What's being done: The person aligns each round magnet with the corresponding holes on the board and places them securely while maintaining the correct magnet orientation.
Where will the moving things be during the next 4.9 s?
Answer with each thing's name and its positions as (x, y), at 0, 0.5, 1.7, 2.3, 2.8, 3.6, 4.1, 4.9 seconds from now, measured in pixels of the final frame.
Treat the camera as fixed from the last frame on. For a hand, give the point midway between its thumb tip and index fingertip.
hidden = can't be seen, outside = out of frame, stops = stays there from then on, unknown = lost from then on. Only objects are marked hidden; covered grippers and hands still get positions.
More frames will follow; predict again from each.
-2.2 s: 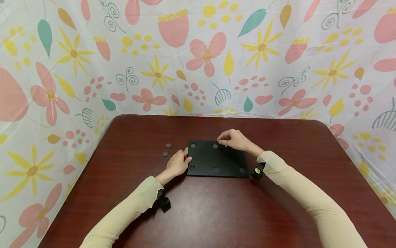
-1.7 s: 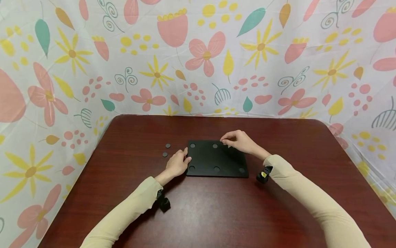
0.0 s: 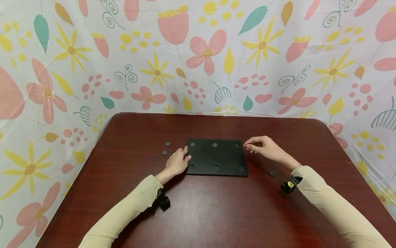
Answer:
round dark gray magnet: (272, 174) (272, 174) (272, 174) (272, 174) (272, 174) (271, 173) (271, 172) (267, 161)
right hand: (252, 147) (259, 149) (273, 159) (279, 166) (277, 171) (277, 173) (277, 173) (273, 162)

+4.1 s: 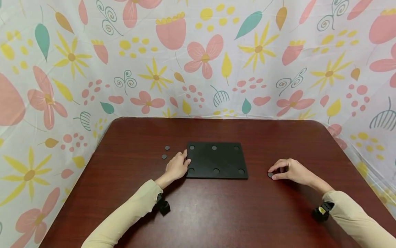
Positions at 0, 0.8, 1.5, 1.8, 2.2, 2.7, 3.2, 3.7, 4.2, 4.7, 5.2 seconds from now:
round dark gray magnet: (270, 174) (266, 163) (260, 158) (260, 158) (259, 156) (258, 155) (254, 153) (253, 152) (250, 150) (249, 150) (246, 149)
right hand: (276, 175) (272, 163) (266, 158) (266, 158) (265, 157) (264, 155) (261, 153) (259, 153) (257, 152) (255, 151) (252, 150)

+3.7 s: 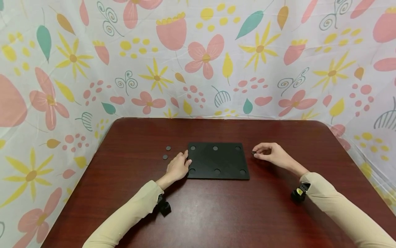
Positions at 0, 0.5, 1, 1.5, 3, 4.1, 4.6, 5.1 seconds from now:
round dark gray magnet: (254, 152) (252, 151) (250, 150) (248, 149) (238, 147) stops
right hand: (260, 153) (258, 152) (256, 151) (253, 151) (244, 148) (244, 149) (246, 146) (250, 147)

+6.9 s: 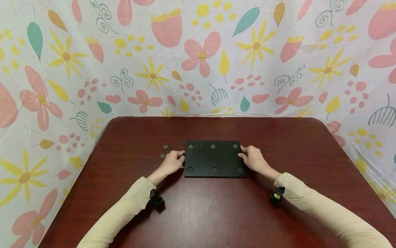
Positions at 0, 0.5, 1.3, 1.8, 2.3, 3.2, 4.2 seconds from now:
left hand: (192, 154) (187, 151) (173, 155) (173, 165) (174, 169) stops

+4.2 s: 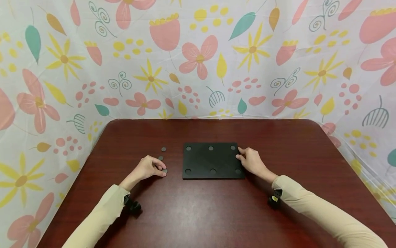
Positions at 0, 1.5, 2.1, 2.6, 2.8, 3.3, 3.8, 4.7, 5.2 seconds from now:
round dark gray magnet: (165, 170) (169, 169) (173, 168) (175, 169) (176, 169) (179, 169) (182, 170) (185, 170) (186, 170)
left hand: (172, 172) (177, 171) (180, 171) (182, 171) (184, 171) (187, 171) (189, 171) (193, 172) (194, 171)

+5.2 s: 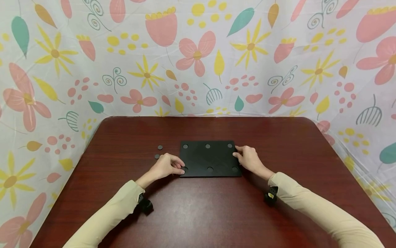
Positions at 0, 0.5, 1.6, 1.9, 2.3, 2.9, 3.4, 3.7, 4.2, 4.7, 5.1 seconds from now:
left hand: (191, 170) (191, 170) (179, 158) (175, 156) (168, 153) (162, 153) (163, 156) stops

